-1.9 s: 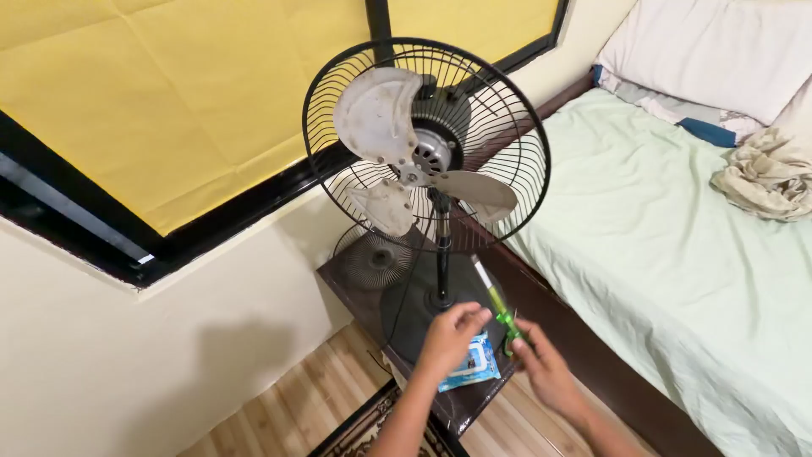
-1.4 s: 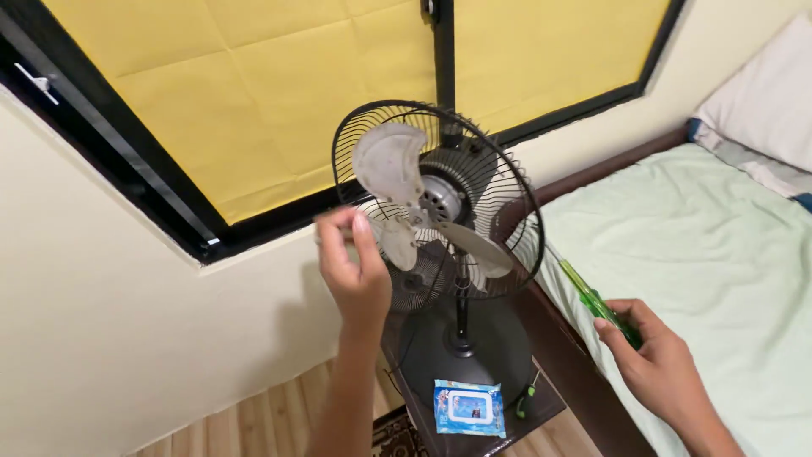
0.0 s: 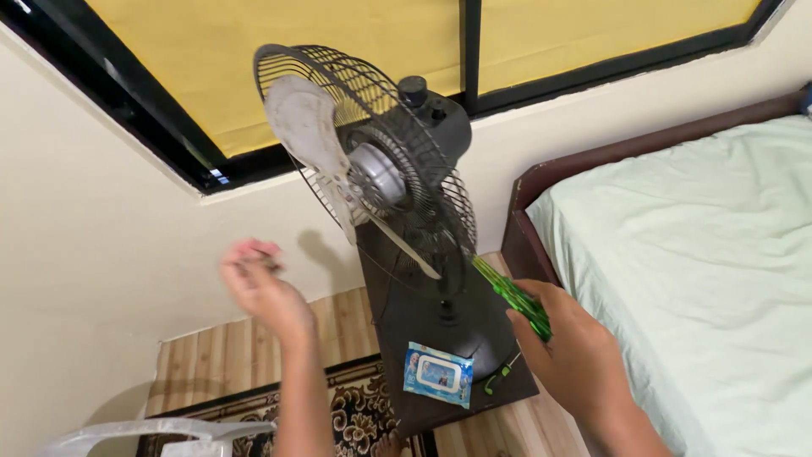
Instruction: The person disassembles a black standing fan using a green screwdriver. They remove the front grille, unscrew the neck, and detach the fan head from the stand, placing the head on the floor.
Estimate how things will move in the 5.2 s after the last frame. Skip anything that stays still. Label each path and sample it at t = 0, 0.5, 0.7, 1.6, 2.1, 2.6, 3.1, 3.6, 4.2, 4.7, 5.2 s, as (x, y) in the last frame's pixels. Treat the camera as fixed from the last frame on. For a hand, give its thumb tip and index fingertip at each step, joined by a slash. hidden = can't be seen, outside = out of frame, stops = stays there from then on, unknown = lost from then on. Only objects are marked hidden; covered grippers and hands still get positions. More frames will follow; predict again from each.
large green screwdriver: (507, 289) (493, 320) (466, 316) (467, 319) (476, 309) (469, 302) (464, 296) (477, 304) (472, 301) (466, 295) (481, 304)
black standing fan: (378, 175) (455, 196) (472, 190) (415, 192) (384, 192) (394, 182) (415, 185) (409, 188) (387, 186) (389, 192) (379, 187)
left hand: (244, 250)/(257, 247) (412, 228)/(415, 219) (431, 225)/(435, 216) (430, 229)/(434, 219) (424, 230)/(427, 218) (425, 227)/(427, 216) (422, 225)/(425, 213) (424, 231)/(426, 218) (418, 234)/(420, 220) stops
right hand: (513, 315)/(522, 284) (480, 325)/(506, 316) (452, 321)/(481, 309) (465, 350)/(482, 324) (478, 336)/(492, 310) (463, 324)/(482, 299) (461, 306)/(466, 292) (478, 315)/(498, 290) (471, 314)/(488, 278) (476, 326)/(481, 302) (476, 325)/(495, 307)

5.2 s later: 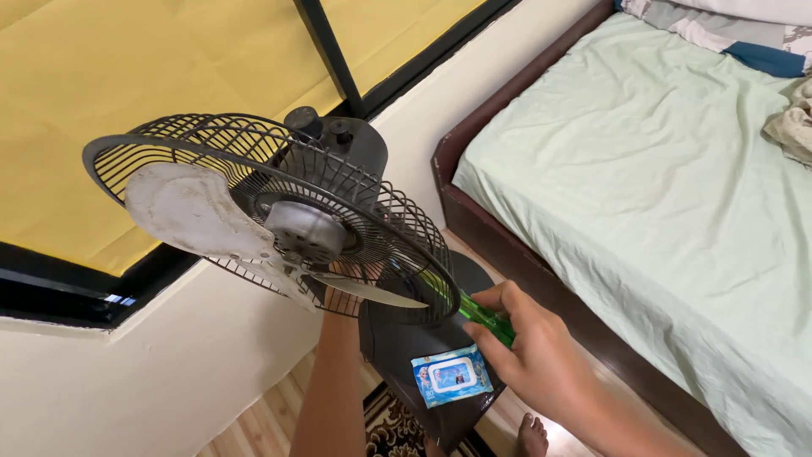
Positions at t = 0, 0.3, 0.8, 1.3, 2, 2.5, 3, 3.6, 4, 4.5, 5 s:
large green screwdriver: (466, 306) (471, 301) (463, 304) (463, 298) (449, 291) (418, 299) (411, 295) (403, 318) (400, 318) (397, 301) (406, 286)
black standing fan: (307, 227) (316, 230) (319, 226) (327, 230) (338, 204) (340, 174) (354, 169) (338, 163) (320, 169) (416, 306) (416, 306)
left hand: (368, 256)/(363, 241) (368, 257)/(363, 241) (369, 255)/(364, 239) (372, 254)/(367, 237) (371, 251)/(365, 233) (370, 244)/(363, 224) (375, 237)/(369, 218) (363, 236)/(357, 218) (336, 258)/(326, 240) (414, 384)/(390, 381) (346, 427)/(344, 443)
right hand: (470, 329)/(480, 302) (476, 310)/(478, 291) (478, 317)/(474, 321) (480, 322)/(485, 305) (462, 310)/(478, 305) (426, 319)/(436, 305) (414, 314)/(424, 295) (418, 341)/(416, 326) (415, 339)/(410, 316) (407, 323)/(408, 318) (422, 308)/(417, 302)

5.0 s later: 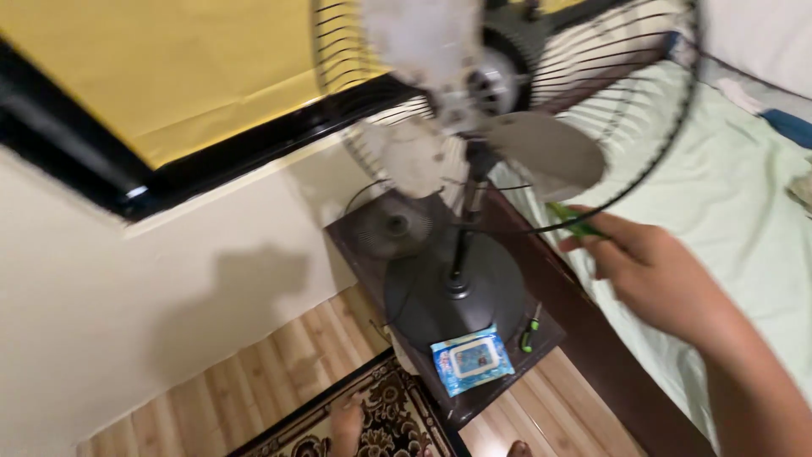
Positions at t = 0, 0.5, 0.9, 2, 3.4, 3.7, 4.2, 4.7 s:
large green screwdriver: (565, 217) hidden hidden (351, 389) (295, 389) (294, 396) (394, 391) (558, 299)
black standing fan: (491, 86) (491, 86) (491, 86) (491, 86) (491, 86) (491, 86) (491, 86) (436, 128)
round wire front grille: (396, 225) (396, 225) (396, 225) (396, 225) (265, 399) (267, 400) (279, 366) (279, 366)
white plastic chair: hidden outside outside (185, 415) (243, 341) stops
left hand: (357, 388)/(350, 405) outside outside (281, 346)/(285, 328) outside/(254, 456) (261, 453)/(269, 447) (304, 334)/(306, 338) (306, 170)/(378, 154)
right hand: (588, 239)/(568, 238) (426, 448)/(420, 439) outside (350, 402)/(359, 385) (296, 415)/(300, 399) (296, 420)/(302, 400) (394, 413)/(402, 391) (568, 319)/(558, 294)

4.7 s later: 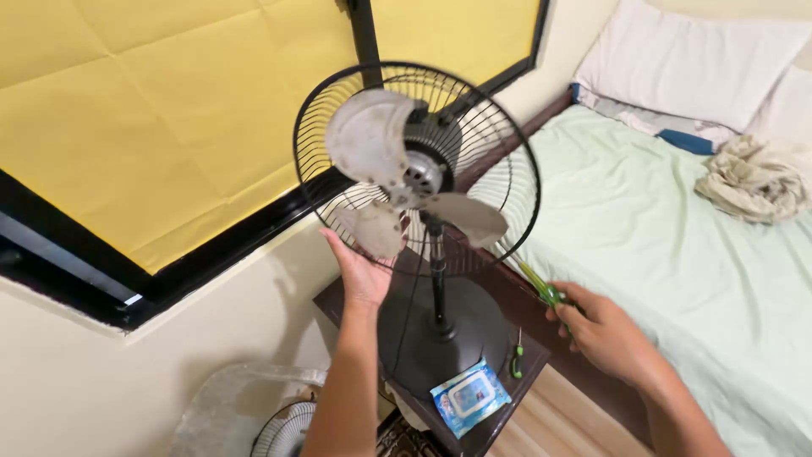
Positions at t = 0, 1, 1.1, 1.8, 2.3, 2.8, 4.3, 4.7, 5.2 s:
large green screwdriver: (543, 289) (517, 258) (515, 259) (515, 253) (513, 249) (499, 253) (504, 288) (513, 295) (513, 283)
black standing fan: (422, 174) (399, 186) (400, 186) (401, 185) (404, 184) (410, 185) (393, 178) (404, 183) (407, 181)
left hand: (321, 228)/(374, 207) (339, 226)/(382, 202) (340, 224)/(383, 201) (344, 222)/(394, 208) (347, 225)/(393, 210) (347, 227)/(395, 209) (337, 225)/(381, 213) (340, 227)/(383, 208) (403, 272)/(405, 273)
right hand: (554, 303)/(543, 287) (522, 270)/(518, 243) (521, 271)/(516, 245) (522, 265)/(521, 234) (519, 253)/(527, 249) (504, 262)/(512, 268) (493, 258)/(482, 264) (487, 256)/(481, 270) (486, 249)/(480, 260)

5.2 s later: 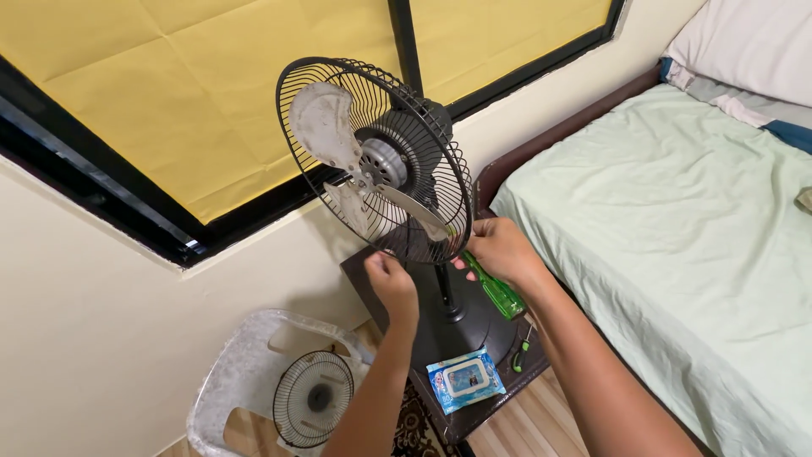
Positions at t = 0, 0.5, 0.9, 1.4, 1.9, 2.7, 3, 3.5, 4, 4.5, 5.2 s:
large green screwdriver: (482, 277) (480, 271) (479, 272) (474, 266) (475, 264) (476, 264) (477, 266) (476, 264) (476, 267) (472, 268) (462, 254)
left hand: (391, 251)/(394, 252) (427, 226)/(441, 217) (423, 223)/(435, 212) (420, 220)/(429, 207) (417, 224)/(425, 206) (417, 217)/(422, 204) (417, 221)/(424, 206) (418, 214)/(429, 201) (414, 218)/(427, 202) stops
right hand: (459, 239)/(451, 249) (457, 236)/(455, 248) (472, 247)/(457, 267) (473, 248)/(458, 257) (489, 255)/(454, 267) (468, 268)/(474, 257) (477, 266)/(470, 248) (478, 258)/(462, 244) (474, 262)/(461, 247) (468, 260)/(456, 251) (455, 269)/(462, 245)

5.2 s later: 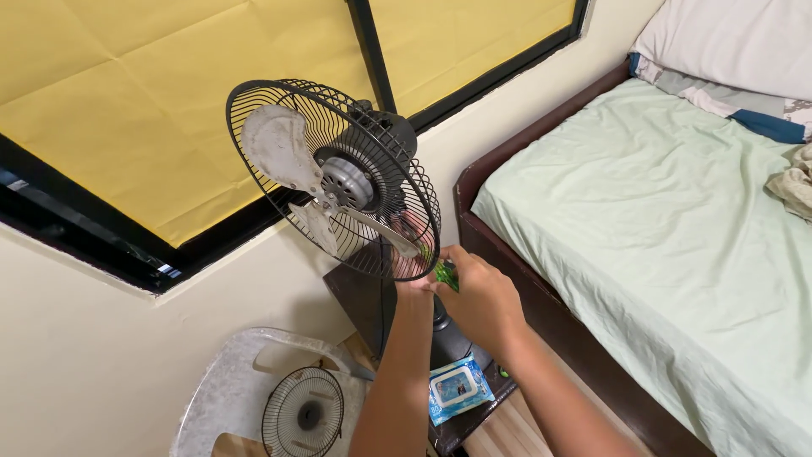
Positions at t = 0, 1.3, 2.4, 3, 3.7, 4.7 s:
large green screwdriver: (440, 268) (456, 293) (436, 271) (430, 270) (432, 273) (430, 265)
black standing fan: (346, 183) (344, 187) (353, 159) (356, 148) (339, 160) (346, 167)
left hand: (397, 232)/(403, 220) (394, 234)/(404, 222) (390, 216)/(399, 199) (389, 209)/(402, 193) (396, 230)/(406, 218) (401, 233)/(418, 223)
right hand: (433, 284)/(440, 258) (439, 278)/(436, 271) (443, 257)/(427, 257) (436, 258)/(416, 264) (436, 265)/(413, 259) (438, 256)/(416, 253)

